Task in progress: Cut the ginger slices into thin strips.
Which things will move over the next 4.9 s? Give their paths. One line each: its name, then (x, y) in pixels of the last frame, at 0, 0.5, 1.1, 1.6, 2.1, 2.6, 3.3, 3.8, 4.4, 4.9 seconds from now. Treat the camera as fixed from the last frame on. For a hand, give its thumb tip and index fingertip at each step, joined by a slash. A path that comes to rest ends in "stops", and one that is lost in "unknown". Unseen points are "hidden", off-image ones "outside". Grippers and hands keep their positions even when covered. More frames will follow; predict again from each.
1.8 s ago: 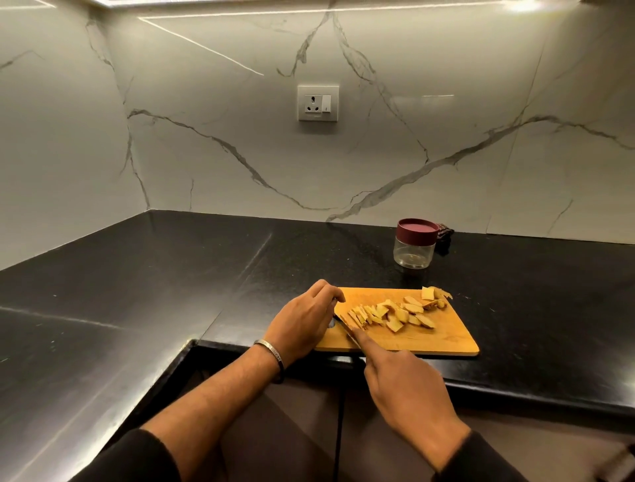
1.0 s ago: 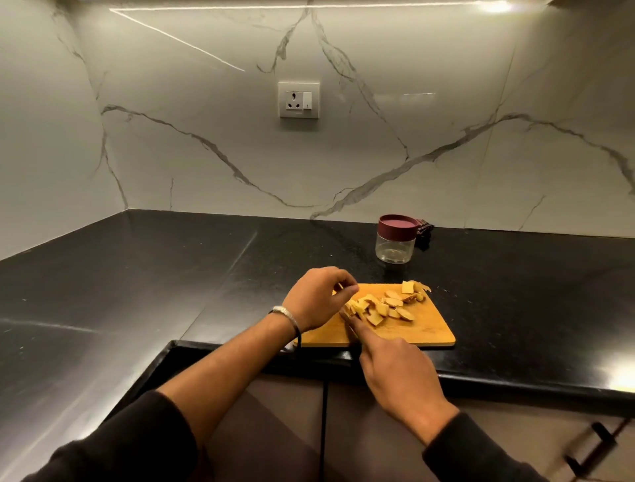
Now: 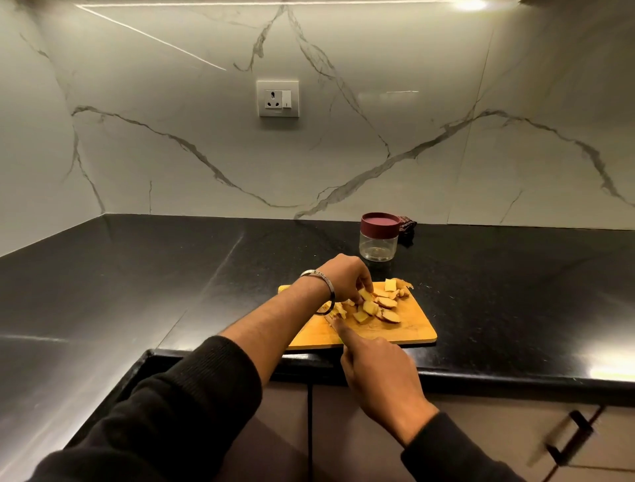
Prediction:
ginger slice: (352, 302) (354, 295) (306, 317) (311, 318) (312, 320) stops
left hand: (361, 298)/(370, 290) (354, 286)/(369, 274) (305, 309)/(311, 300) (316, 308)/(314, 304) (315, 316)/(319, 314) (315, 319)/(319, 315) (313, 313)/(315, 306) (313, 313)/(318, 305) (314, 315)/(317, 311) (314, 313)/(316, 310)
right hand: (343, 339)/(338, 301) (342, 339)/(338, 301) (342, 335)/(340, 297) (340, 336)/(338, 297) (341, 337)/(339, 298) (331, 336)/(328, 298) (356, 357)/(337, 310) (345, 351)/(337, 307) (329, 337)/(325, 298) (331, 343)/(327, 301)

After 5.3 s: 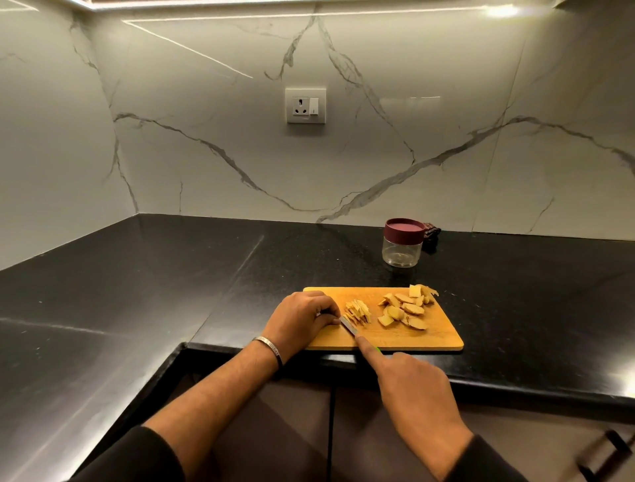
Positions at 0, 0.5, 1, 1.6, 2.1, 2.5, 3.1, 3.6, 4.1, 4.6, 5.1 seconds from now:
right hand: (382, 358)/(360, 312) (371, 350)/(363, 303) (353, 340)/(350, 303) (367, 356)/(357, 312) (377, 359)/(360, 314) (365, 347)/(362, 306) (351, 342)/(349, 303) (377, 362)/(360, 314) (367, 348)/(363, 306) (351, 338)/(350, 304) (348, 347)/(351, 306)

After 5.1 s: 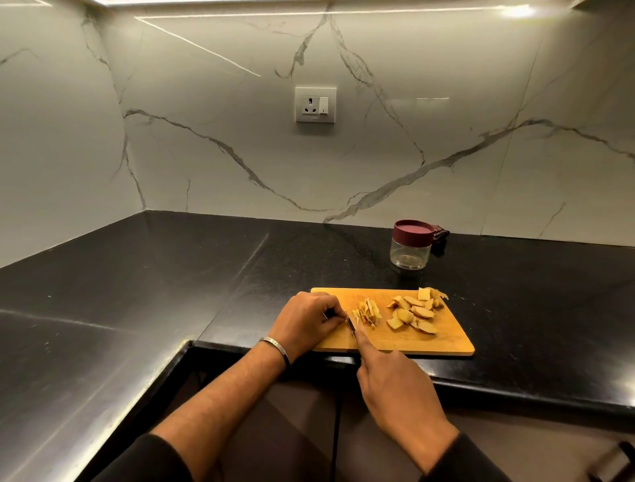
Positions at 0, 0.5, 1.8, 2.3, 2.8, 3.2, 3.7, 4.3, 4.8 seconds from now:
small kitchen knife: (353, 327) (353, 339) (367, 323) (369, 322) (384, 339) (387, 342) (382, 346) (370, 323) (368, 322)
ginger slice: (427, 326) (427, 326) (427, 326) (427, 326) (427, 326) (432, 328) (424, 296) (350, 328) (349, 331)
left hand: (344, 316)/(345, 313) (347, 314)/(355, 310) (338, 310)/(343, 294) (359, 303)/(353, 297) (423, 321)/(432, 311) (430, 326)/(434, 321) (424, 292)/(431, 288) (352, 322)/(353, 312) (352, 329)/(352, 325)
right hand: (357, 349)/(361, 308) (377, 373)/(364, 324) (375, 341)/(375, 300) (380, 341)/(377, 302) (383, 346)/(377, 314) (382, 345)/(376, 331) (381, 345)/(374, 318) (382, 341)/(377, 306) (378, 342)/(376, 305)

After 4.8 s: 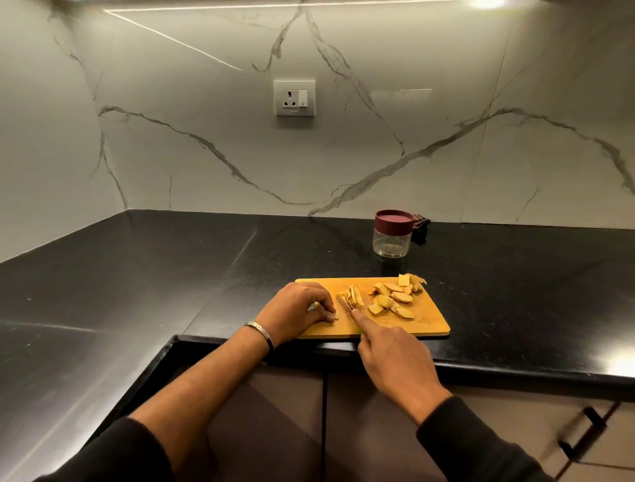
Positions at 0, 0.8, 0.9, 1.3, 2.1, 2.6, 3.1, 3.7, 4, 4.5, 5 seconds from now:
small kitchen knife: (348, 308) (344, 314) (344, 319) (347, 328) (349, 328) (342, 319) (340, 322) (347, 323) (351, 323) (339, 317) (334, 316)
right hand: (358, 327)/(356, 292) (350, 327)/(345, 293) (351, 332)/(346, 297) (374, 354)/(360, 309) (371, 350)/(365, 307) (346, 329)/(343, 292) (353, 345)/(348, 304) (371, 351)/(360, 307) (366, 344)/(362, 305) (346, 331)/(343, 293) (342, 333)/(338, 295)

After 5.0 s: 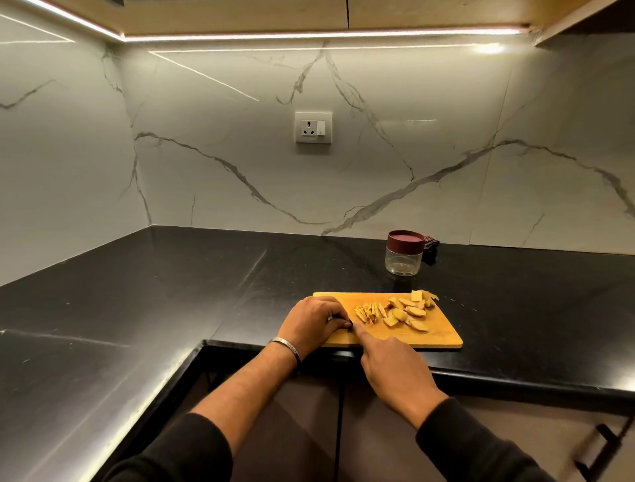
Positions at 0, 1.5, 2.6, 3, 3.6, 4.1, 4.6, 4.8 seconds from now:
small kitchen knife: (353, 325) (359, 332) (355, 331) (358, 339) (359, 340) (350, 332) (355, 324) (363, 325)
left hand: (350, 320)/(348, 318) (348, 318)/(354, 308) (347, 317)/(346, 315) (347, 318)/(348, 314) (348, 317)/(358, 303) (336, 311)/(344, 292) (336, 310)/(344, 298) (336, 309)/(344, 300)
right hand: (361, 341)/(356, 306) (378, 358)/(368, 319) (365, 351)/(361, 315) (386, 370)/(368, 327) (382, 365)/(371, 323) (364, 355)/(360, 317) (368, 341)/(364, 305) (377, 338)/(369, 305)

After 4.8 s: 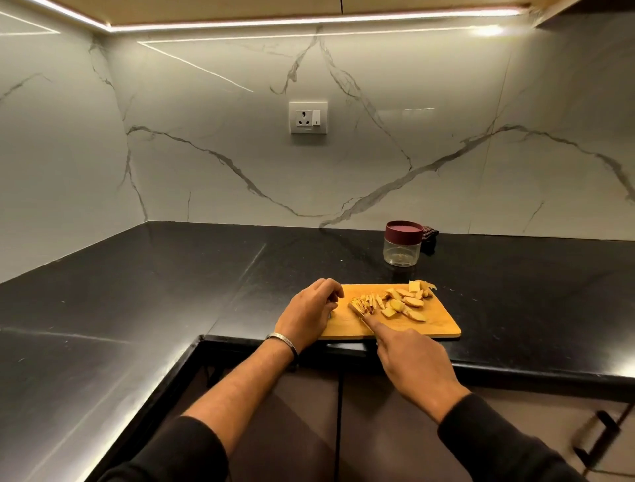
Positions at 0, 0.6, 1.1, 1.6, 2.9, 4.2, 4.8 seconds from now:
ginger slice: (416, 315) (416, 315) (421, 317) (422, 298) (342, 318) (351, 319) (354, 319)
left hand: (333, 302)/(342, 293) (373, 287)/(371, 284) (419, 321)/(429, 306) (421, 298)/(430, 288) (343, 315)/(343, 304) (355, 315)/(358, 310) (353, 315)/(353, 311)
right hand: (375, 330)/(367, 297) (377, 332)/(365, 302) (383, 335)/(378, 340) (385, 333)/(375, 334) (379, 331)/(370, 300) (361, 325)/(354, 298) (367, 331)/(362, 300)

